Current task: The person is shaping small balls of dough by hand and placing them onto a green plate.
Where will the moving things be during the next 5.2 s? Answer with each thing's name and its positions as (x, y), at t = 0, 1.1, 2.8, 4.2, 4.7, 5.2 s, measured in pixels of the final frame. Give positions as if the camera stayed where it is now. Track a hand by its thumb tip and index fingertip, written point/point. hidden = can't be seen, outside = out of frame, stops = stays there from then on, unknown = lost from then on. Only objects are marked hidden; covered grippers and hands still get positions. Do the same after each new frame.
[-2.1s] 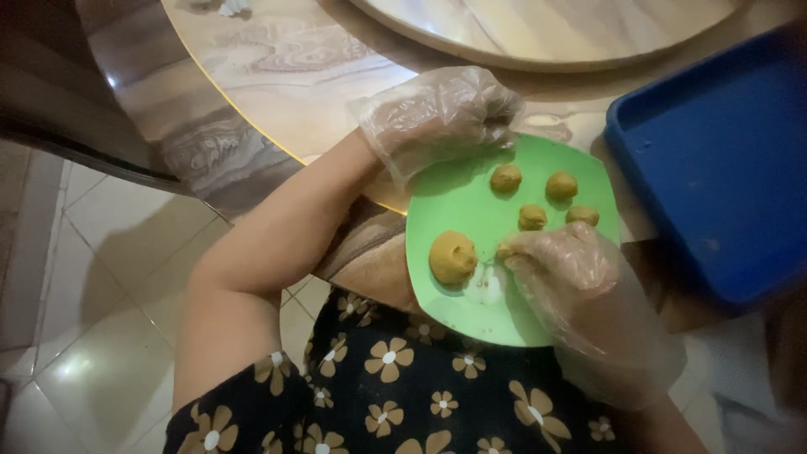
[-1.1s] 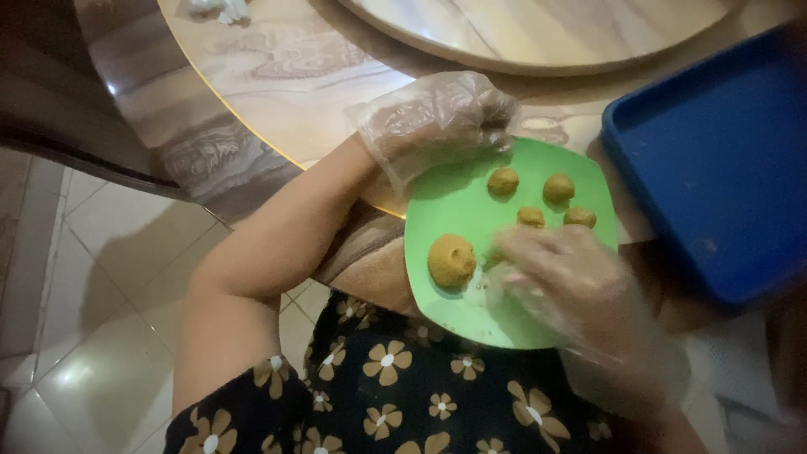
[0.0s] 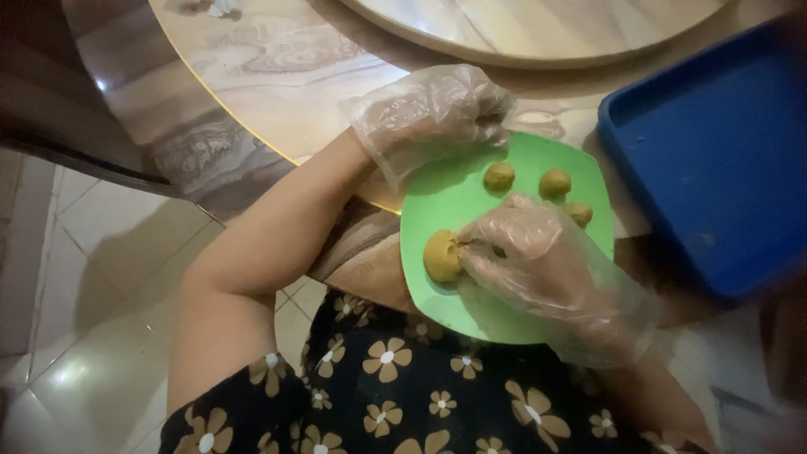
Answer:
left hand: (498, 130)/(470, 128) (491, 134)/(465, 134) (503, 137)/(478, 133) (477, 128)/(473, 127) (505, 131)/(481, 136) (510, 138)/(480, 133)
right hand: (489, 254)/(491, 236) (555, 262)/(528, 243) (513, 288)/(490, 275) (476, 171)/(469, 169) (494, 267)/(475, 252) (464, 269)/(462, 244)

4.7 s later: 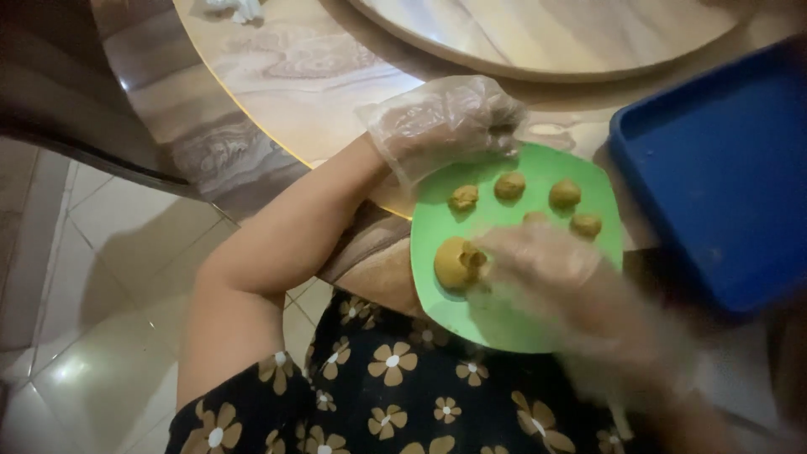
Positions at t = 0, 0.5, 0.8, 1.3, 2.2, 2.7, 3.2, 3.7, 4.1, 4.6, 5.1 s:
right hand: (502, 271)/(484, 256) (472, 273)/(471, 248) (479, 268)/(470, 256) (499, 273)/(473, 258) (492, 270)/(482, 281) (465, 272)/(483, 258) (491, 271)/(486, 281) (497, 279)/(492, 255) (546, 297)/(532, 267) (505, 275)/(497, 273) (573, 294)/(542, 264)

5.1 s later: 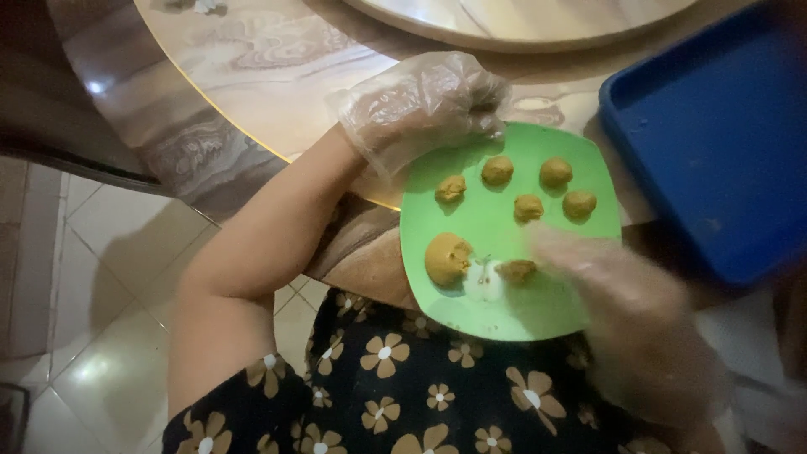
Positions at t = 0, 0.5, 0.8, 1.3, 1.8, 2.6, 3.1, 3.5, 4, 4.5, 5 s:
small yellow dough ball: (516, 270) (513, 269) hidden hidden hidden (538, 260) hidden hidden hidden (542, 261) (544, 259)
right hand: (568, 277)/(535, 248) (548, 279)/(525, 266) (483, 268)/(493, 252) (516, 293)/(488, 274) (519, 305)/(491, 269) (574, 263)/(549, 233) (533, 280)/(539, 268) (475, 271)/(458, 234) (478, 245)/(469, 249) (569, 283)/(565, 249) (624, 271)/(554, 251)

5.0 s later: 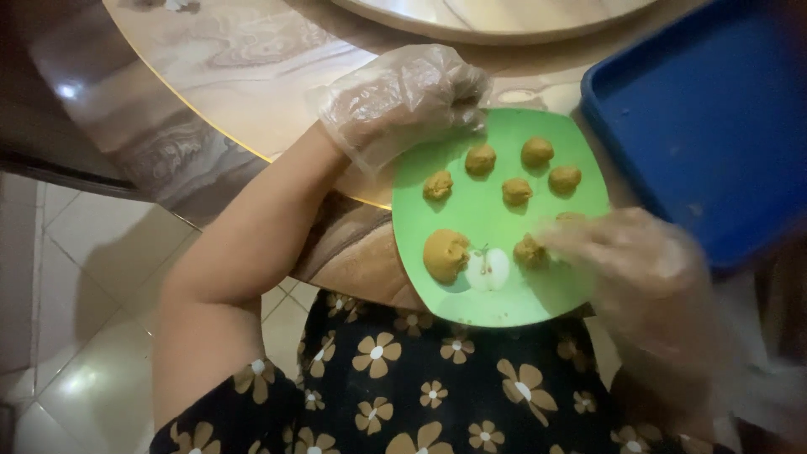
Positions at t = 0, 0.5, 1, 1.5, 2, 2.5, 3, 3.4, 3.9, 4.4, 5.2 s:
large lump of yellow dough: (445, 255) (445, 255) (445, 255) (445, 255) (432, 267) (428, 270) (427, 275) (434, 269) stops
small yellow dough ball: (530, 252) (530, 252) (520, 268) stops
left hand: (478, 116)/(447, 109) (482, 118)/(457, 115) (479, 116)/(454, 122) (490, 137)/(485, 146) (487, 129)/(483, 131) (484, 123)/(466, 134) (484, 132)/(480, 131) (486, 130)/(485, 124) (487, 132)/(482, 130) (487, 130)/(487, 125) (484, 121)/(469, 131)
right hand: (608, 261)/(539, 244) (588, 257)/(545, 238) (581, 248)/(542, 229) (447, 274)/(429, 237) (447, 267)/(423, 261) (506, 225)/(434, 248) (437, 298)/(402, 250) (491, 276)/(515, 210) (472, 252)/(429, 240) (464, 252)/(423, 248) (460, 251)/(447, 243)

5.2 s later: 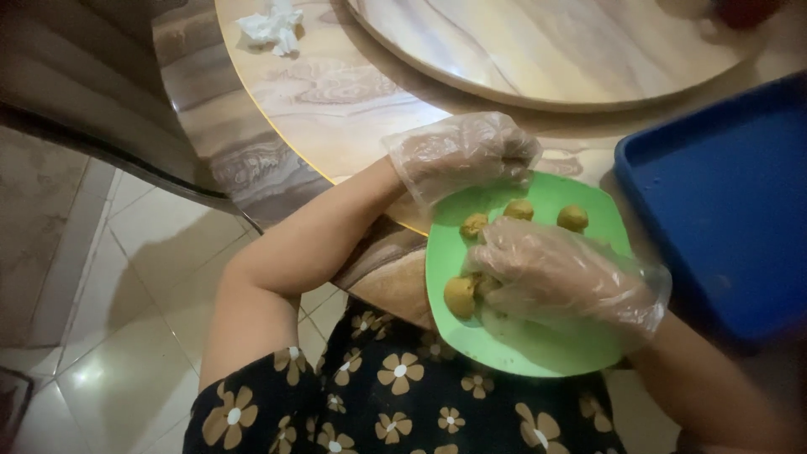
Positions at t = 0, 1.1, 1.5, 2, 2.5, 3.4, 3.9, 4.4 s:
small yellow dough ball: (487, 288) (502, 280) (501, 271) stops
left hand: (523, 171)/(509, 177) (519, 175)/(504, 171) (518, 171)/(507, 175) (505, 173)/(505, 175) (507, 175)/(505, 179) (529, 181)/(508, 182) (528, 181)/(514, 186) (520, 171)/(506, 176)
right hand: (488, 284)/(476, 275) (505, 283)/(469, 260) (527, 260)/(505, 259) (527, 253)/(515, 250) (492, 280)/(461, 272) (471, 303)/(450, 297) (512, 284)/(468, 276) (489, 281)/(451, 277)

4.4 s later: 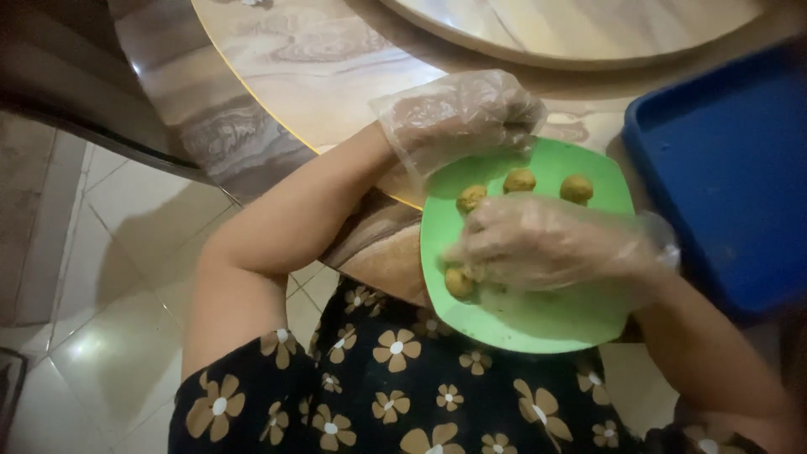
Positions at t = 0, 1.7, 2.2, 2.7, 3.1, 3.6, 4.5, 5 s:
left hand: (523, 135)/(507, 142) (521, 141)/(498, 141) (518, 140)/(500, 143) (516, 143)/(501, 145) (511, 137)/(505, 143) (503, 142)/(505, 148) (520, 152)/(518, 143) (526, 152)/(517, 148)
right hand: (489, 256)/(449, 253) (539, 247)/(492, 285) (454, 300)/(412, 283) (446, 280)/(437, 268) (461, 273)/(431, 261) (446, 244)/(425, 235) (461, 255)/(428, 248) (450, 269)/(423, 255)

